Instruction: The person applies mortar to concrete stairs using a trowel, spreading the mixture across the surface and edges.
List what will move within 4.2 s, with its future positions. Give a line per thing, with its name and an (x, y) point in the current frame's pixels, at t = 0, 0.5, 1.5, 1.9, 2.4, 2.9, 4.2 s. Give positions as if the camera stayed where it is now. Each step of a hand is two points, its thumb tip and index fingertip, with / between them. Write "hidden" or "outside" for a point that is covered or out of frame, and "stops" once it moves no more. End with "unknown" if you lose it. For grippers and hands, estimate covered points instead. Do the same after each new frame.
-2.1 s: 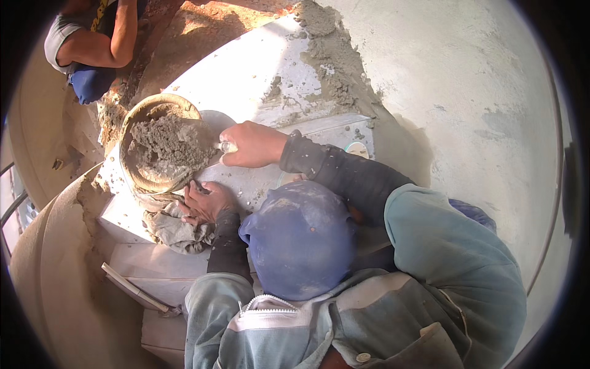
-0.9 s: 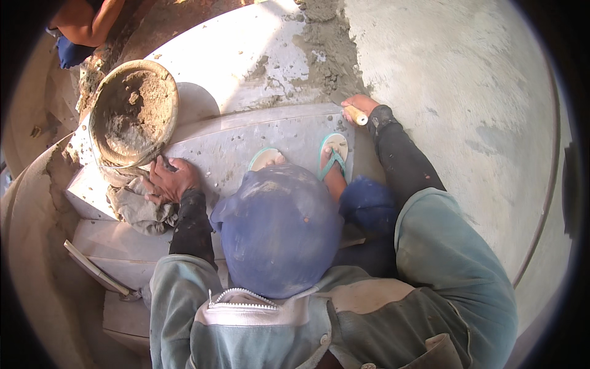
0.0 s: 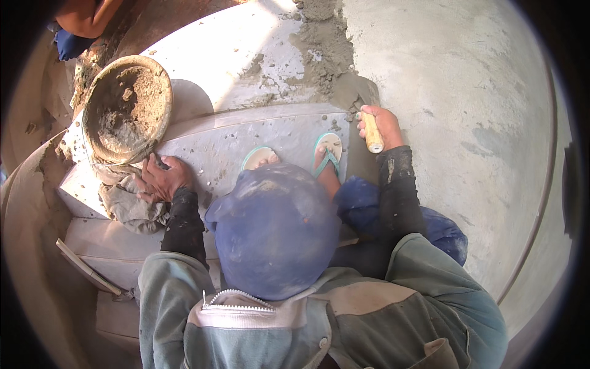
wooden-handled trowel: (362, 107) (350, 113) (355, 104) (362, 100) (347, 115) (359, 102) (339, 98)
right hand: (364, 106)/(362, 110) (345, 106)/(344, 108) (348, 108)/(350, 113) (363, 96)/(360, 101) (340, 115)/(343, 121) (358, 106)/(356, 111) (333, 99)/(337, 104)

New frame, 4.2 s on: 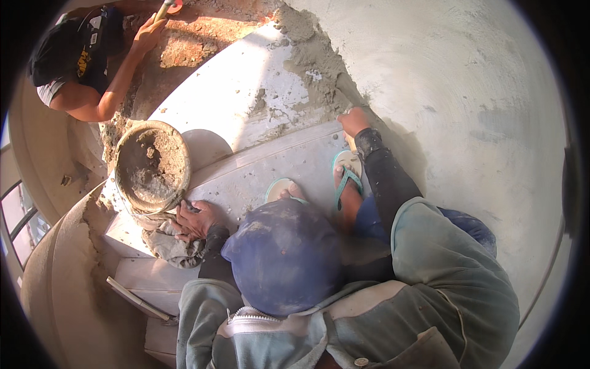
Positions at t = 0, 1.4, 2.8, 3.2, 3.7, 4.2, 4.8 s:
wooden-handled trowel: (345, 113) (139, 169) (188, 171) (342, 84) (318, 86) (327, 82) (322, 76)
left hand: (193, 203)/(181, 203) (203, 199)/(194, 196) (200, 200)/(190, 197) (198, 199)/(189, 195) (194, 205)/(183, 202) stops
right hand: (338, 116)/(345, 120) (154, 177)/(153, 171) (205, 178)/(214, 164) (332, 79)/(339, 88) (315, 102)/(323, 103) (322, 90)/(332, 92) (314, 87)/(328, 84)

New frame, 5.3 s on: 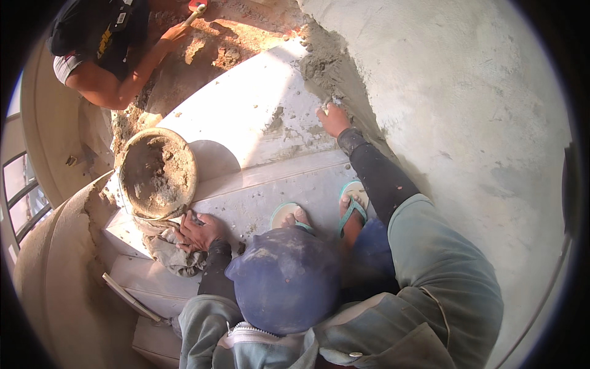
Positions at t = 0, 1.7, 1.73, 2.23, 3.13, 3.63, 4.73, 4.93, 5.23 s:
wooden-handled trowel: (328, 100) (336, 89) (335, 89) (349, 95) (328, 63) (341, 89) (325, 43) (340, 52) (380, 113)
right hand: (318, 110)/(328, 108) (332, 95)/(343, 97) (334, 94)/(344, 97) (346, 99)/(356, 105) (319, 72)/(323, 82) (334, 95)/(338, 103) (330, 38)/(338, 34) (354, 50)/(359, 53) (392, 111)/(402, 111)

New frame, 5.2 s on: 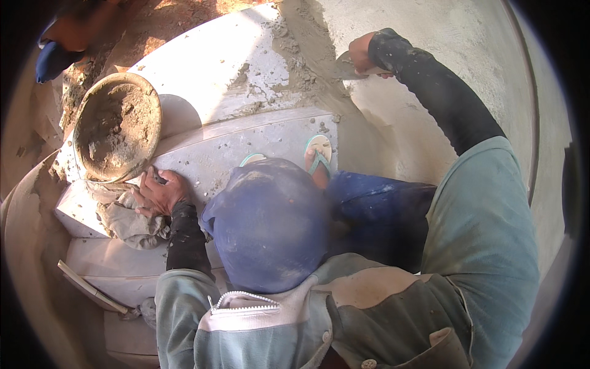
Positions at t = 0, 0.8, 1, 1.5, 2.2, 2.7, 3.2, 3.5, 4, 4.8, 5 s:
wooden-handled trowel: (350, 66) (320, 83) (324, 68) (323, 80) (316, 57) (293, 52) (301, 34) (311, 49) (283, 20) (286, 36) (288, 33)
left hand: (161, 172)/(149, 167) (158, 175)/(149, 171) (158, 174)/(147, 171) (159, 174)/(148, 171) (155, 179)/(143, 176) (154, 178)/(142, 178) (157, 177)/(145, 176) (158, 176)/(147, 174) (159, 176)/(147, 175) stops
right hand: (363, 65)/(371, 67) (311, 91)/(319, 94) (317, 73)/(321, 81) (312, 85)/(318, 85) (312, 62)/(315, 65) (287, 57)/(293, 62) (297, 37)/(301, 45) (300, 53)/(305, 58) (273, 25)/(276, 33) (281, 44)/(288, 49) (283, 39)/(290, 43)

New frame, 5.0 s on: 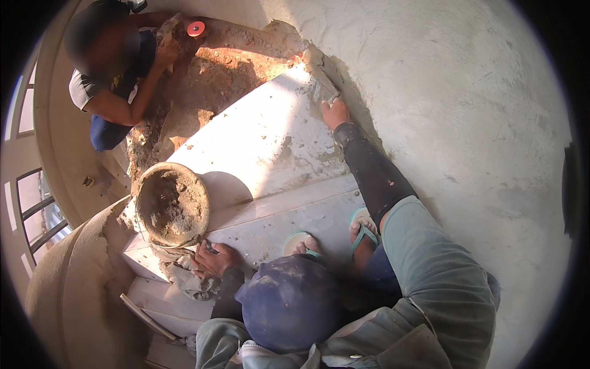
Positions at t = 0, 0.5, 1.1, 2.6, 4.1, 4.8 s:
wooden-handled trowel: (327, 93) (343, 101) (346, 111) (406, 152) (402, 166) (404, 173)
left hand: (213, 244)/(203, 243) (214, 243)/(204, 240) (213, 243)/(203, 241) (216, 235)/(208, 231) (261, 307)/(215, 297) (242, 300)/(218, 291)
right hand: (322, 102)/(332, 103) (338, 111)/(347, 114) (340, 121)/(351, 122) (428, 178)/(442, 164) (418, 185)/(428, 175) (416, 192)/(430, 184)

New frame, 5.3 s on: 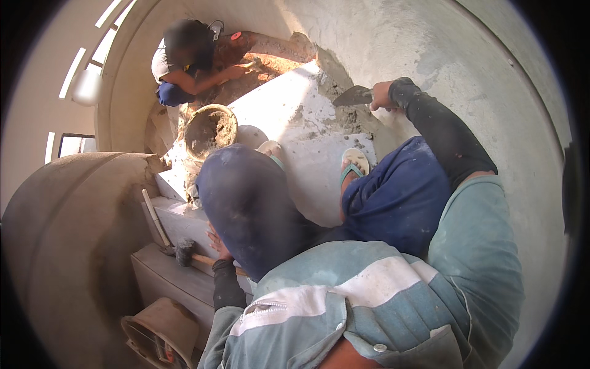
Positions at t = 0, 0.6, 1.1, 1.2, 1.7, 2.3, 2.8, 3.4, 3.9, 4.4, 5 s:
wooden-handled trowel: (360, 97) (365, 95) (359, 95) (363, 95) (424, 109) (366, 91) (335, 112) (352, 125) (350, 134) (296, 132) (362, 102)
white cigarette: hidden hidden (227, 184) (226, 172) hidden hidden hidden hidden hidden hidden (194, 137)
left hand: (239, 232)/(230, 220) (266, 262)/(301, 205) (294, 228)/(310, 209) (305, 219)/(317, 204) (364, 171)/(365, 166) (341, 188)/(337, 183) (251, 155)/(252, 121) (261, 152)/(266, 114) (254, 157)/(257, 116) (251, 158)/(254, 120) (198, 139)/(191, 136)
right hand: (375, 109)/(388, 108) (373, 107)/(384, 106) (371, 108)/(380, 106) (375, 109)/(385, 107) (313, 74)/(319, 80) (372, 102)/(381, 104) (327, 117)/(328, 120) (345, 121)/(346, 123) (344, 129)/(347, 133) (323, 126)/(324, 125) (359, 105)/(364, 110)

